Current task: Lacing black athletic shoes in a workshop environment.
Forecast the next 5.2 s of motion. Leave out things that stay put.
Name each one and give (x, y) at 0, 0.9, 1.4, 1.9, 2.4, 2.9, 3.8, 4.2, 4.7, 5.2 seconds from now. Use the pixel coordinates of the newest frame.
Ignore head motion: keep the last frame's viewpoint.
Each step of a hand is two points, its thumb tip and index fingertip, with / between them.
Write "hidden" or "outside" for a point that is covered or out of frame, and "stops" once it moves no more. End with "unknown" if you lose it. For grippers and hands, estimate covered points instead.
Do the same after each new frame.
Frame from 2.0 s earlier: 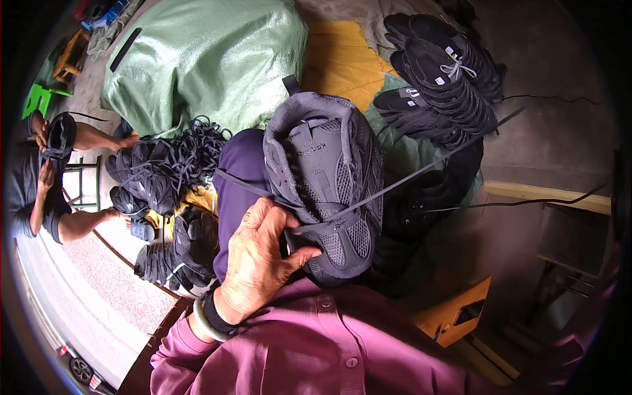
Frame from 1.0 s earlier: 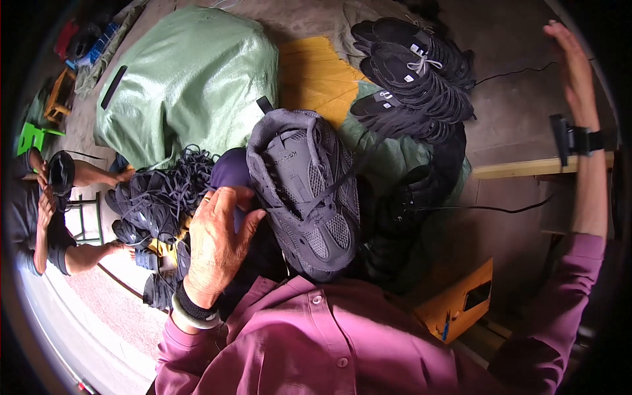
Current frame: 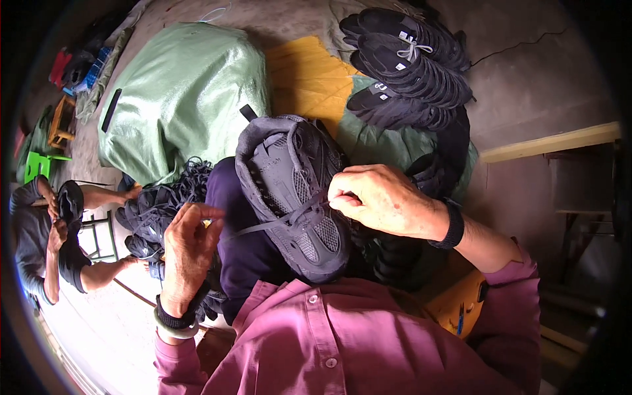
dark grey shoelace: (298, 213) (314, 199) (311, 203) (316, 204) (320, 204) (312, 211) (300, 217) stops
left hand: (218, 229)/(218, 219) (298, 200)/(303, 192) (293, 202)/(292, 183) (304, 199)/(304, 191) (307, 207)/(307, 202) (289, 217)/(290, 209) (237, 217)/(235, 205) (262, 227)/(249, 212) (267, 223)/(263, 223) (226, 224)/(225, 229)
right hand: (338, 202)/(348, 201) (330, 201)/(339, 198) (327, 208)/(333, 202) (333, 204)/(337, 199) (328, 202)/(339, 202) (322, 206)/(329, 209) (345, 196)/(340, 196) (366, 224)/(367, 214) (354, 164)/(349, 161) (347, 178)/(340, 169)

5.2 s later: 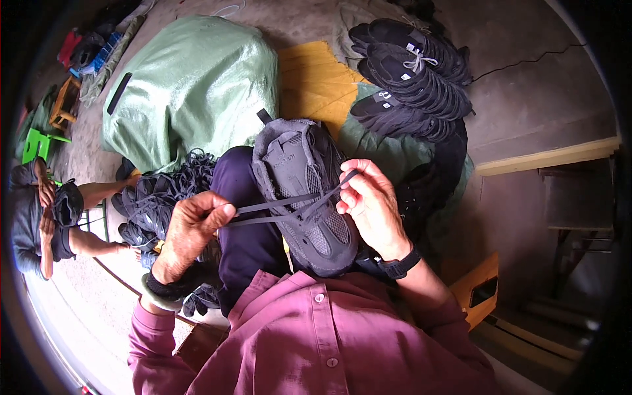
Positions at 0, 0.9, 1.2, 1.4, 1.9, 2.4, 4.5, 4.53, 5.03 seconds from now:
dark grey shoelace: (307, 207) (302, 207) (299, 206) (300, 206) (307, 207) (304, 206) (294, 207) (294, 207) (293, 213)
left hand: (232, 210)/(230, 216) (185, 217)/(183, 231) (137, 226)/(138, 235) (144, 210)/(146, 218) (266, 228)/(261, 216) (255, 228)/(253, 232) (283, 217)/(287, 214) (282, 220)/(285, 217) (288, 229)/(281, 216)
right hand: (354, 173)/(348, 165) (322, 182)/(336, 197) (322, 177)/(333, 184) (324, 178)/(334, 183) (335, 180)/(337, 178) (326, 183)/(327, 181) (313, 196)/(314, 190) (313, 196)/(315, 191) (308, 208)/(314, 203)

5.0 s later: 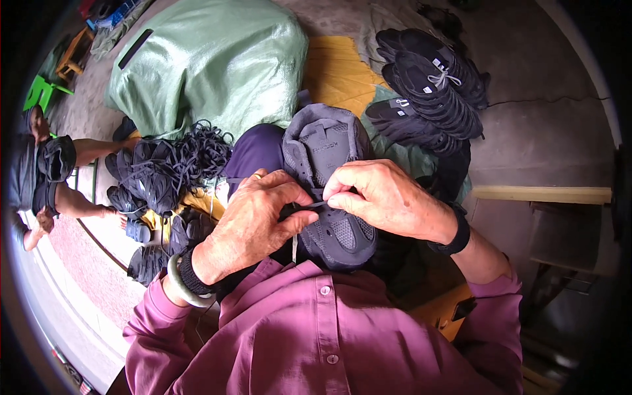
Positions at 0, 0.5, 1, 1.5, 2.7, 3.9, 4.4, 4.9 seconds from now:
dark grey shoelace: (317, 203) (314, 199) (319, 200) (322, 203) (333, 193) stops
left hand: (308, 219)/(302, 204) (305, 213)/(302, 213) (315, 217)/(308, 221) (324, 213)/(317, 223) (287, 206)/(286, 194) (292, 232)/(292, 222) (308, 234)/(303, 200) (275, 198)/(275, 172)
right hand: (335, 200)/(340, 196) (338, 204)/(346, 199) (340, 200)/(341, 198) (336, 200)/(337, 198) (476, 66)/(475, 68) (504, 54)/(497, 51) unknown

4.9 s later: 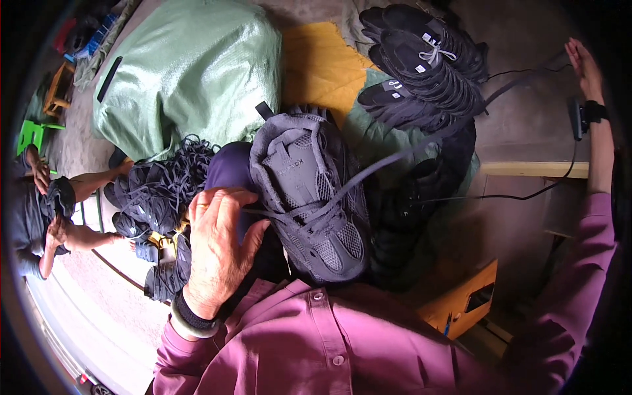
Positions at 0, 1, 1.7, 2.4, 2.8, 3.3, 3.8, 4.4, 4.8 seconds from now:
dark grey shoelace: (313, 216) (308, 212) (325, 207) (332, 194) (333, 203) (307, 203) (316, 207) stops
left hand: (255, 223)/(249, 200) (217, 249)/(215, 245) (301, 199)/(306, 185) (320, 198)/(324, 187) (322, 198)/(323, 192) (96, 210)/(93, 208) (189, 211)/(193, 203) (271, 217)/(261, 214) (262, 223)/(256, 227)

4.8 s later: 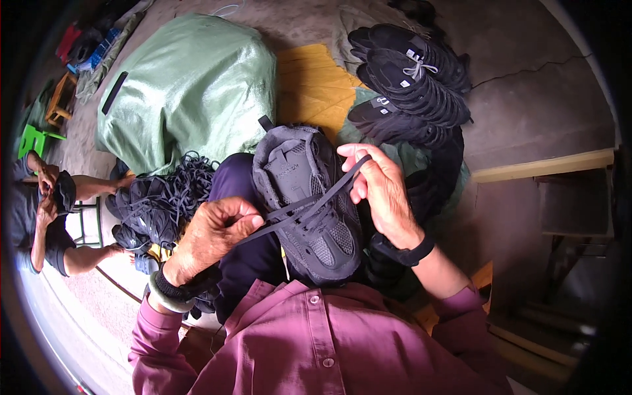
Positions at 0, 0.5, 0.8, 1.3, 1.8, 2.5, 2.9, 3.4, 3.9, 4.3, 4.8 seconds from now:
dark grey shoelace: (310, 209) (305, 211) (304, 211) (304, 213) (261, 238) (287, 204) (293, 217) (292, 222) (293, 221) (292, 222) (291, 216)
left hand: (261, 223)/(255, 228) (165, 244)/(163, 248) (146, 237)/(145, 243) (264, 230)/(260, 219) (237, 265)/(232, 263) (226, 275)/(225, 268) (203, 281)/(202, 282) (288, 225)/(290, 213) (284, 230)/(279, 230) (282, 235)/(281, 231) (285, 230)/(283, 226)
right hand: (356, 152)/(339, 152) (335, 202)/(322, 191) (334, 196)/(321, 192) (337, 187)/(329, 182) (265, 212)/(254, 208) (320, 174)/(323, 173) (346, 185)/(345, 182) (299, 219)/(306, 215) (309, 214)/(318, 208) (301, 215)/(309, 208) (297, 199)/(303, 192)

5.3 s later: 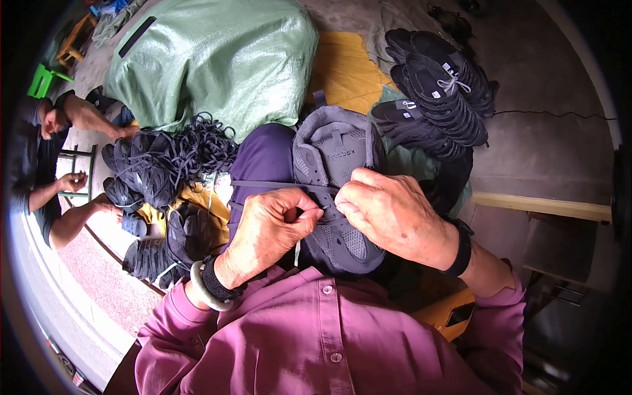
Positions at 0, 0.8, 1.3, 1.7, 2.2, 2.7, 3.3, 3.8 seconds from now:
dark grey shoelace: (329, 204) (328, 205) (330, 204) (337, 200) (346, 197) (348, 197) (342, 200) (324, 207)
left hand: (316, 215)/(311, 217) (319, 210)/(312, 216) (325, 216)/(311, 212) (303, 211)/(295, 206) (320, 240)/(309, 222) (318, 241)/(303, 227) (278, 225)/(280, 221) (300, 242)/(316, 218)
right hand: (348, 206)/(348, 203) (344, 201)/(342, 200) (338, 200)/(339, 199) (466, 108)/(464, 106) (499, 84)/(487, 75) (486, 80)/(476, 70) (489, 73)/(474, 66) (570, 94)/(566, 88)

